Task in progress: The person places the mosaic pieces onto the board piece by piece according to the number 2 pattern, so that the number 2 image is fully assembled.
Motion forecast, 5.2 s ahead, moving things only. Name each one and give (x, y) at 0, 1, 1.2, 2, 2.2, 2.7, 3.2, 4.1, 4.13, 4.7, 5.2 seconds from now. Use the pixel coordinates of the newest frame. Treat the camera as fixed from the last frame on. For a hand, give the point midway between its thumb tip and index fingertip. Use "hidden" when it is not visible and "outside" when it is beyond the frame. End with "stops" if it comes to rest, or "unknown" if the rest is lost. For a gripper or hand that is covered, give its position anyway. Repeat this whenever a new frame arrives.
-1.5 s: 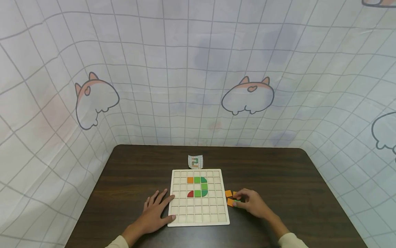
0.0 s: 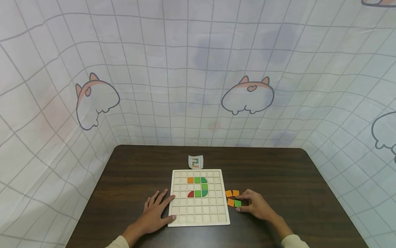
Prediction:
green square mosaic tile: (238, 203) (239, 200) (239, 199) (226, 198) (223, 197) (212, 197) (204, 199) (193, 200) stops
right hand: (233, 200) (234, 197) (234, 197) (223, 195) (219, 195) (210, 195) (202, 196) (190, 198) stops

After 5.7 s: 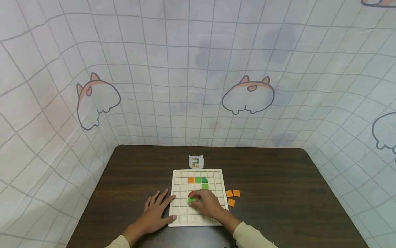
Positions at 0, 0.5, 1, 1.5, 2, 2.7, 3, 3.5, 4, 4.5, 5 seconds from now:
right hand: (189, 198) (189, 198) (189, 198) (189, 198) (189, 198) (190, 198) (190, 198) (195, 196) (221, 186) (233, 190) (235, 188)

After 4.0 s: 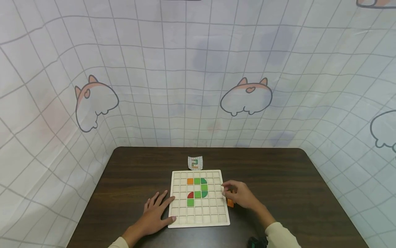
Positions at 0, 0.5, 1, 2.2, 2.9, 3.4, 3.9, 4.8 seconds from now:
orange square mosaic tile: (236, 193) (237, 193) (238, 192) (239, 193) (233, 191) (219, 196) (207, 200) (192, 209)
right hand: (221, 187) (232, 190) (234, 189) (234, 190) (227, 189) (216, 194) (204, 198) (190, 207)

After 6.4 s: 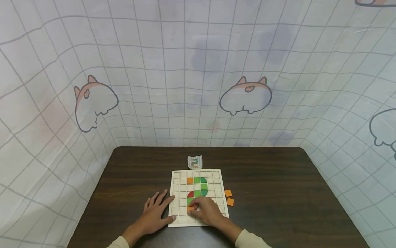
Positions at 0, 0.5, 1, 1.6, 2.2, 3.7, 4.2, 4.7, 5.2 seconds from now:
orange square mosaic tile: (230, 202) (230, 202) (230, 202) (230, 202) hidden (231, 201) (232, 202) (228, 201) (214, 202)
right hand: (188, 206) (188, 206) (188, 207) (195, 202) (224, 194) (226, 199) (227, 200) (224, 199) (210, 200)

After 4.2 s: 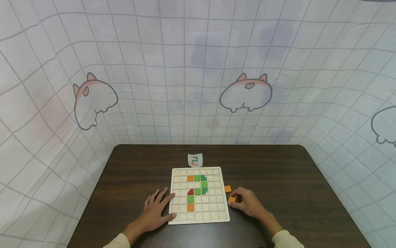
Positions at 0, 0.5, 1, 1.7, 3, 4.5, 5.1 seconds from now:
orange square mosaic tile: (232, 200) (229, 199) (214, 200) (199, 205) stops
right hand: (227, 197) (224, 197) (210, 197) (195, 203) (197, 203) (197, 204) (207, 192)

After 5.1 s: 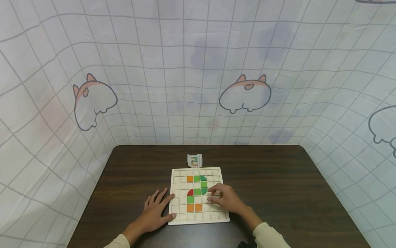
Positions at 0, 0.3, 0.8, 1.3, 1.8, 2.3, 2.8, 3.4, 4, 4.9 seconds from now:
orange square mosaic tile: (227, 189) (227, 189) (227, 189) (228, 190) (228, 187) (225, 188) (217, 193) (211, 199) (207, 205) (206, 206)
right hand: (207, 192) (221, 186) (225, 187) (225, 187) (226, 185) (222, 187) (215, 192) (209, 197) (205, 204) (204, 204)

